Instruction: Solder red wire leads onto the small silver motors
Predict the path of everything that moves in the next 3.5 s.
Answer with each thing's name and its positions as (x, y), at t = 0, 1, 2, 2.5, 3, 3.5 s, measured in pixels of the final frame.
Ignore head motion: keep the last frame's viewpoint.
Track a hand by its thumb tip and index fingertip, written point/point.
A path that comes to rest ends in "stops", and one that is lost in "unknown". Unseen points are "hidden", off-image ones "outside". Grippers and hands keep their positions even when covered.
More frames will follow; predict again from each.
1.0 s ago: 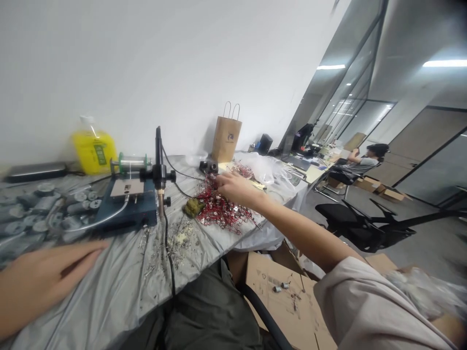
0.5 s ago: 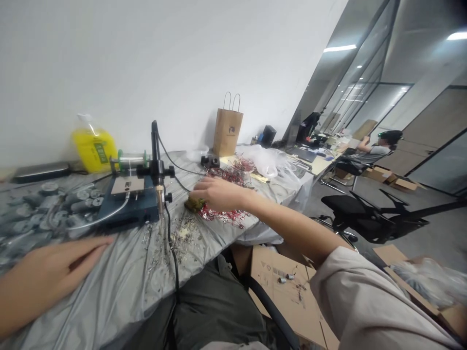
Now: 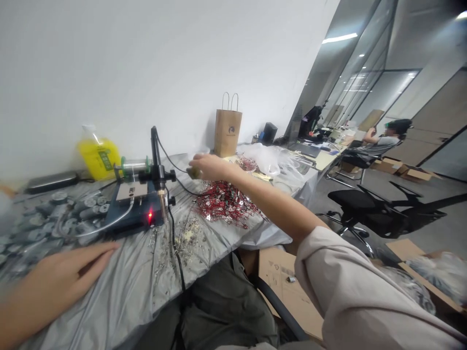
brass wool tip cleaner: (197, 196) (195, 180) stops

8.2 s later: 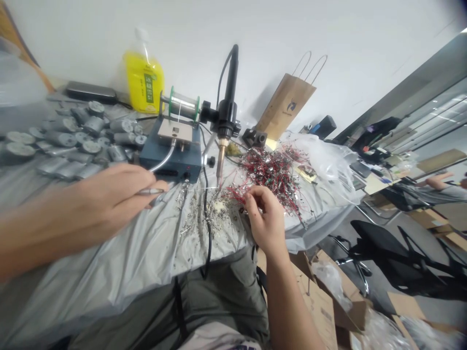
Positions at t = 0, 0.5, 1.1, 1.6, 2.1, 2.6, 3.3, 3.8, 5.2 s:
metal solder feed pen with tube: hidden hidden (153, 191) (154, 191) (156, 190) (159, 190) (160, 190) (160, 189) (118, 147)

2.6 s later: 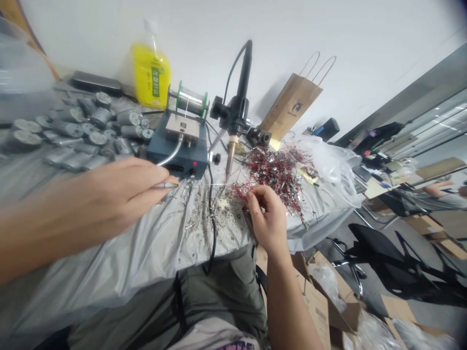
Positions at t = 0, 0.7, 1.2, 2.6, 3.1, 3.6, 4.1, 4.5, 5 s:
small silver motor: hidden hidden hidden (149, 167) (135, 164) (140, 167) (141, 169) (154, 184) (159, 202)
metal solder feed pen with tube: (165, 185) (166, 185) (166, 184) (129, 139) (110, 137) (115, 136) (114, 145) hidden hidden
left hand: (145, 201)/(163, 198) (144, 197)/(168, 194) (140, 198)/(170, 194) (136, 166)/(156, 163) (129, 160)/(150, 160) (136, 164)/(153, 163) (129, 172)/(146, 159) (141, 191)/(154, 177) (148, 202)/(168, 194)

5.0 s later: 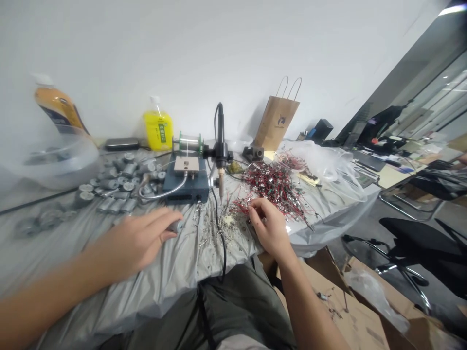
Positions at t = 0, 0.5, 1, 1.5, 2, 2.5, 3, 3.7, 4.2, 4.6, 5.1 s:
small silver motor: (176, 227) (177, 226) (176, 229) (186, 230) stops
metal solder feed pen with tube: hidden hidden hidden hidden (146, 186) (164, 215) (168, 215) (170, 213) stops
left hand: (168, 228)/(181, 220) (169, 227)/(182, 220) (170, 231)/(183, 222) (177, 232)/(190, 221) (145, 191)/(154, 197) (161, 213)/(149, 230) (160, 211)/(150, 228) (161, 209)/(151, 227) (161, 210)/(151, 228) (163, 210)/(153, 228) (166, 211)/(155, 228)

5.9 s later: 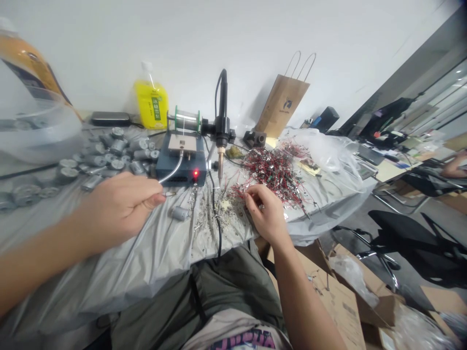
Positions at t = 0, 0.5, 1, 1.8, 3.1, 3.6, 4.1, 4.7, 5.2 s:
small silver motor: (179, 213) (179, 213) (179, 213) (179, 213) hidden (193, 194) (203, 196) (209, 190) (209, 183)
metal solder feed pen with tube: (166, 195) (166, 195) (166, 194) (138, 184) hidden hidden hidden (142, 177) (142, 177)
red wire lead: hidden hidden hidden hidden (265, 185) (270, 185) (316, 150) (228, 180) (233, 171)
left hand: (158, 191)/(144, 210) (159, 191)/(143, 211) (158, 192)/(142, 211) (143, 174)/(138, 190) unknown
right hand: (247, 194)/(246, 199) (247, 195)/(246, 199) (247, 195)/(246, 199) (246, 195)/(246, 200) (273, 192)/(265, 184) (273, 194)/(269, 189) (277, 175)/(272, 168) (239, 185)/(231, 183) (243, 177)/(236, 173)

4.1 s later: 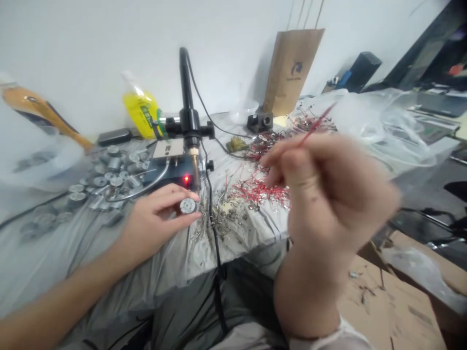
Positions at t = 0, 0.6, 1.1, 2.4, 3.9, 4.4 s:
small silver motor: (188, 206) (196, 198) (189, 192) (186, 197) stops
red wire lead: (315, 126) (213, 184) (215, 174) (217, 191) (210, 195) (208, 195)
left hand: (200, 212)/(199, 201) (202, 204)/(193, 195) (195, 199)/(199, 182) (191, 205)/(189, 189) stops
right hand: (264, 172)/(253, 165) (228, 188)/(216, 188) (229, 178)/(218, 175) (232, 190)/(220, 193) (226, 194)/(215, 199) (224, 195)/(212, 200)

